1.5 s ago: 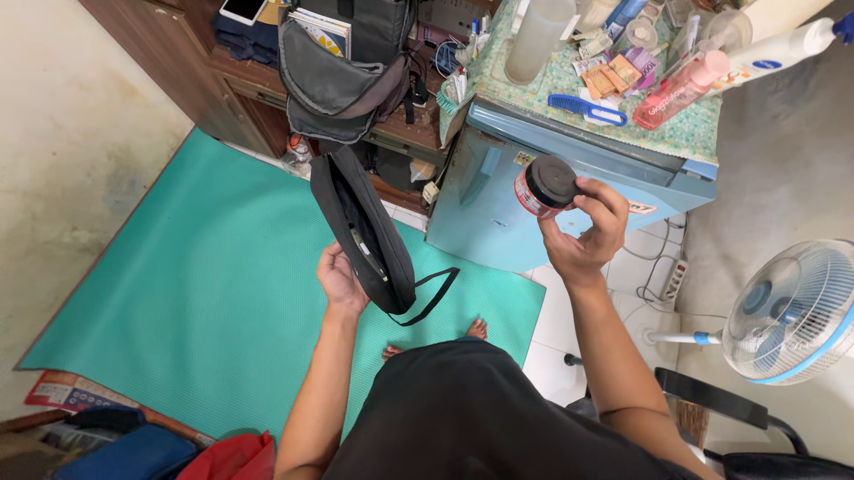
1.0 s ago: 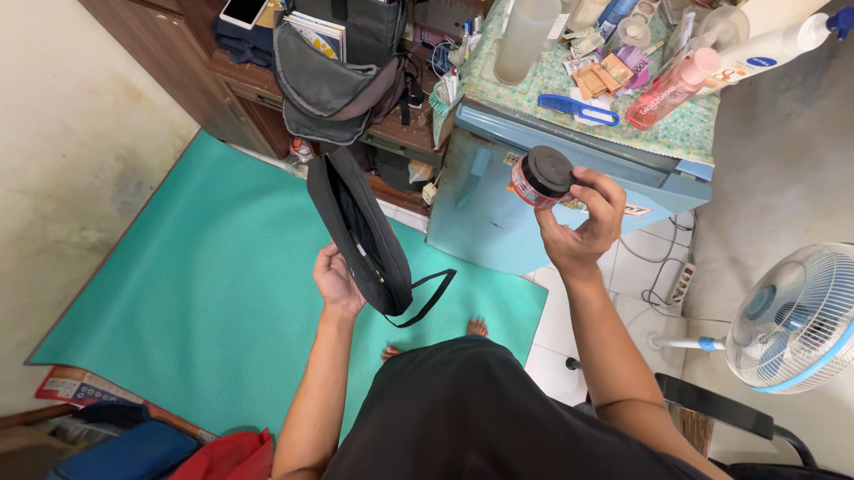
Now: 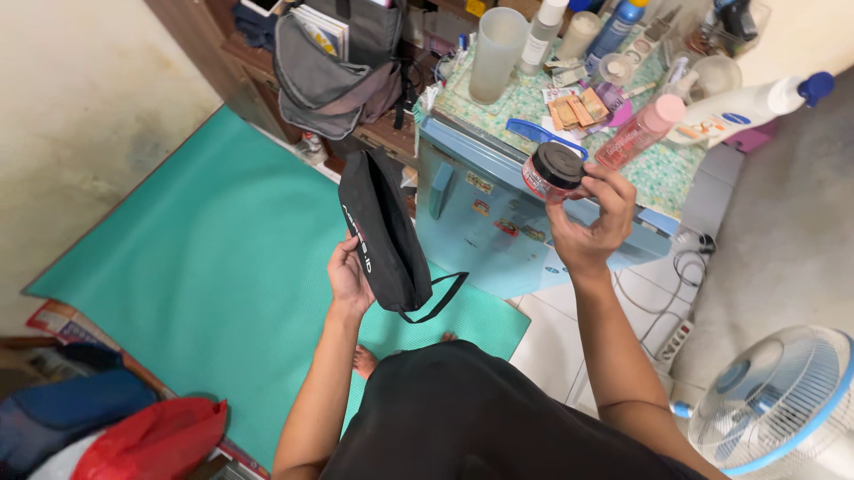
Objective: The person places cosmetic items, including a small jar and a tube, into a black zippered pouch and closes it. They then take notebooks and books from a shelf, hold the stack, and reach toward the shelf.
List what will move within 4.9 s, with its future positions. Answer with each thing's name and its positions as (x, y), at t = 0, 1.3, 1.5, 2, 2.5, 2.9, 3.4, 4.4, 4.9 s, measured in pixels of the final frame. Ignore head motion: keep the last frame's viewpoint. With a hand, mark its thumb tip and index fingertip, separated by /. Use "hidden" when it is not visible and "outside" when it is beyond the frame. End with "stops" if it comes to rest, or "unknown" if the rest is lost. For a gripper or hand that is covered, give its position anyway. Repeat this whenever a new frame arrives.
black zippered pouch with logo: (384, 232) (320, 246) (297, 240) (282, 223) (336, 209) (387, 183) (394, 170) (360, 143) (318, 169)
small red jar with black lid: (552, 172) (324, 174) (298, 145) (271, 97) (372, 157) (530, 81) (553, 48) (540, 62) (540, 62)
left hand: (354, 238)/(369, 215) (291, 259)/(301, 233) (268, 252)/(279, 227) (249, 230)/(267, 204) (308, 203)/(333, 188) (361, 173)/(386, 159) (369, 160)/(389, 149) (326, 128)/(362, 122) (278, 167)/(300, 151)
right hand: (550, 186)/(587, 178) (337, 183)/(361, 159) (315, 158)/(330, 139) (301, 115)/(300, 91) (385, 179)/(402, 158) (532, 104)/(552, 73) (555, 76)/(559, 49) (404, 128)/(405, 107) (295, 181)/(274, 162)

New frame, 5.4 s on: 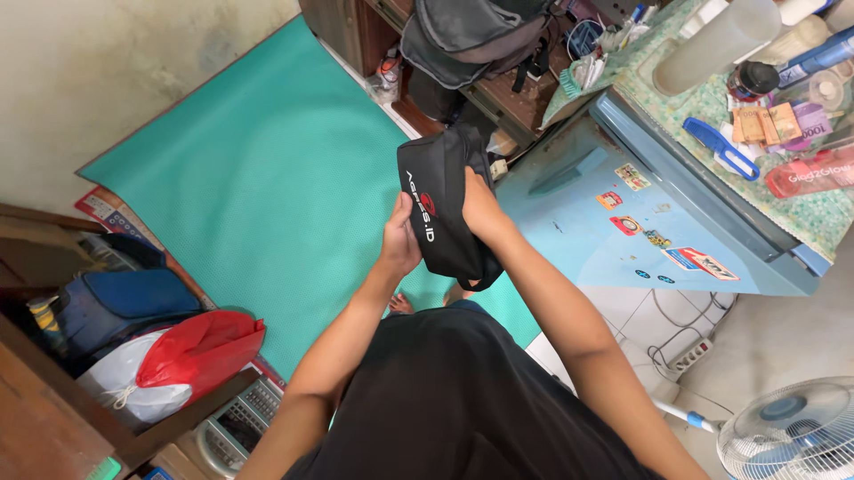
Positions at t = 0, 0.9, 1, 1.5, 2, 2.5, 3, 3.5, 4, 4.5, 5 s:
black zippered pouch with logo: (444, 207) (426, 197) (425, 192) (444, 161) (437, 200) (441, 216) (492, 237) (544, 265) (580, 295) (521, 305) (485, 321)
gold cosmetic tube with black cap: hidden (453, 171) (475, 160) (628, 149) (582, 166) (637, 175) (712, 207) (753, 267) (798, 270) (745, 243) (681, 225)
left hand: (404, 191)/(420, 176) (380, 191)/(398, 175) (377, 188)/(399, 174) (397, 150)/(434, 143) (402, 187)/(436, 184) (415, 203)/(439, 201) (467, 214)/(495, 221) (518, 245)/(546, 250) (556, 281)/(587, 283) (496, 302)/(524, 292) (458, 320)/(488, 306)
right hand: (440, 189)/(449, 170) (453, 176)/(457, 160) (504, 151)/(501, 136) (695, 178)/(670, 151) (639, 180)/(612, 157) (636, 205)/(638, 172) (723, 221)/(707, 194) (767, 275)/(771, 254) (799, 288)/(810, 263) (747, 261)/(750, 233) (689, 240)/(681, 208)

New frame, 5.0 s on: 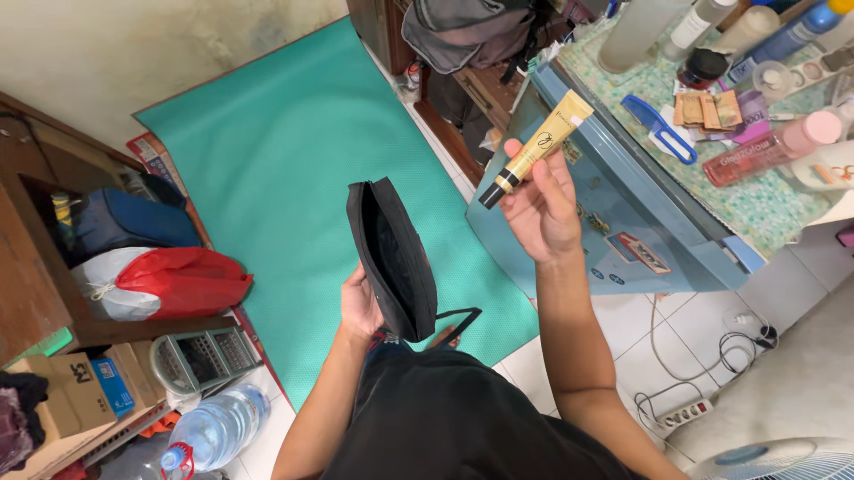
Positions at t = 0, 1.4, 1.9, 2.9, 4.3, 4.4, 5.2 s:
black zippered pouch with logo: (391, 260) (360, 164) (382, 159) (425, 186) (405, 170) (415, 168) (460, 122)
gold cosmetic tube with black cap: (538, 148) (494, 75) (518, 96) (614, 153) (554, 107) (565, 109) (665, 128)
left hand: (365, 254)/(396, 245) (339, 151)/(367, 152) (362, 146)/(389, 150) (407, 176)/(433, 182) (389, 150)/(415, 158) (399, 147)/(426, 157) (448, 105)/(470, 115)
right hand: (543, 163)/(539, 132) (499, 91)/(511, 67) (527, 107)/(533, 85) (623, 174)/(625, 146) (556, 126)/(563, 110) (567, 127)/(574, 109) (646, 136)/(675, 126)

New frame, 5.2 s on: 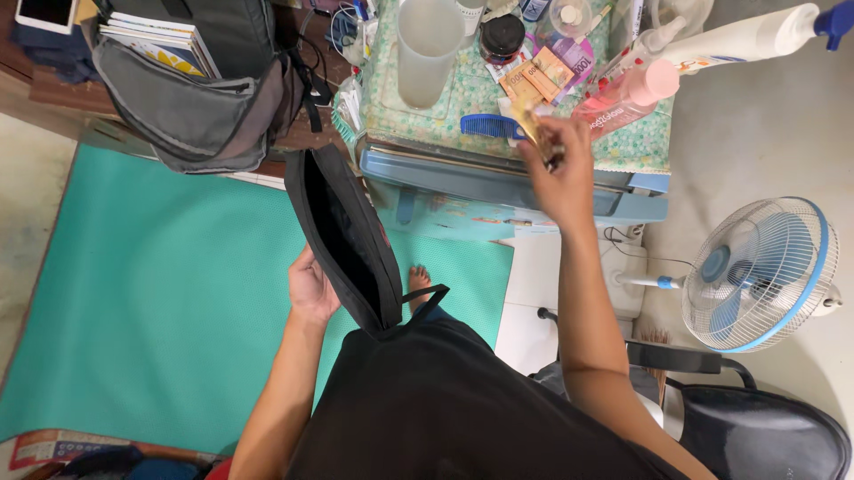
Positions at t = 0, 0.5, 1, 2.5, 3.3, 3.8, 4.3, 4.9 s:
black zippered pouch with logo: (343, 240) (339, 233) (339, 199) (277, 339) (161, 284) outside outside outside
gold cosmetic tube with black cap: (532, 131) (502, 86) (504, 83) (504, 83) (504, 83) hidden hidden hidden
left hand: (317, 236)/(345, 226) (310, 227)/(339, 215) (288, 197)/(319, 175) (237, 368)/(234, 325) (155, 292)/(175, 262) outside outside outside
right hand: (521, 145)/(539, 122) (500, 102)/(505, 79) (451, 179)/(451, 164) (292, 350)/(256, 338) (162, 276)/(101, 266) outside outside outside

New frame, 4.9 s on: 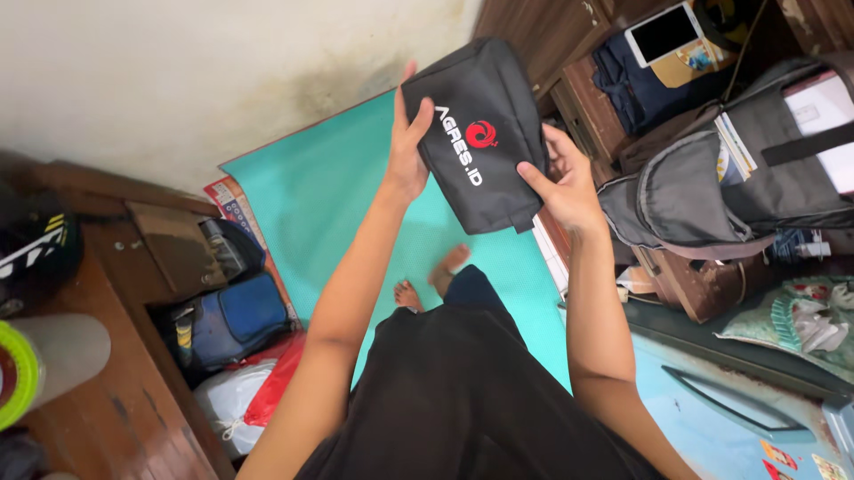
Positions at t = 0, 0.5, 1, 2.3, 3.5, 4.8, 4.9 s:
black zippered pouch with logo: (476, 136) (537, 1) outside outside (595, 63) outside outside
left hand: (427, 102)/(409, 70) outside outside (529, 4)/outside outside (590, 11)/outside (593, 3)/outside
right hand: (519, 167)/(532, 122) (582, 85)/(583, 77) (616, 75)/(613, 68) (629, 58)/(661, 59) (649, 84)/(652, 70) outside outside

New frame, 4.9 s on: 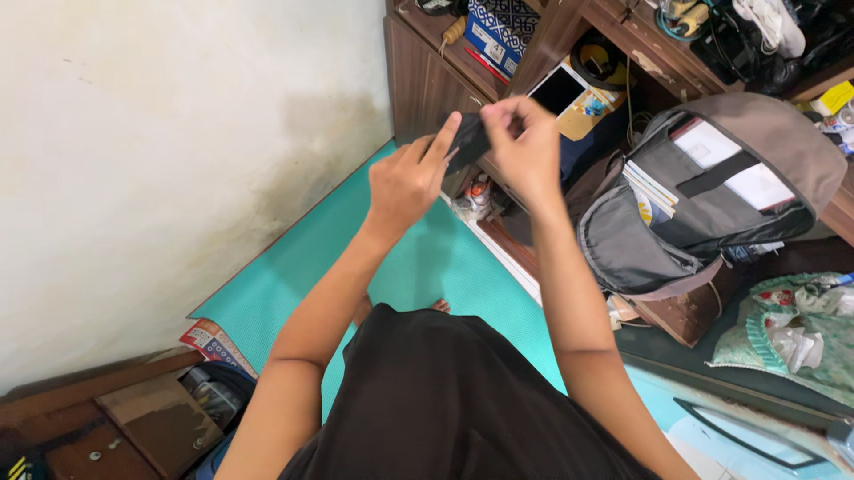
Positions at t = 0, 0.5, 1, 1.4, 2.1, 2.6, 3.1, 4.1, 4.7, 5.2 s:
black zippered pouch with logo: (467, 140) (465, 146) (433, 186) (434, 97) (475, 28) (473, 23) hidden hidden hidden hidden
left hand: (454, 150)/(455, 110) (414, 146)/(411, 122) (377, 131)/(376, 105) (335, 134)/(382, 120) (451, 31)/(453, 21) (460, 10)/outside (485, 27)/(496, 1) (501, 244)/(518, 235) (620, 242)/(646, 213) (586, 245)/(610, 217)
right hand: (485, 114)/(488, 121) (518, 137)/(521, 146) (504, 194)/(497, 183) (465, 160)/(468, 145) (477, 55)/(499, 54) (452, 50)/(474, 26) (484, 54)/(518, 26) (528, 279)/(543, 276) (654, 265)/(679, 250) (644, 260)/(658, 252)

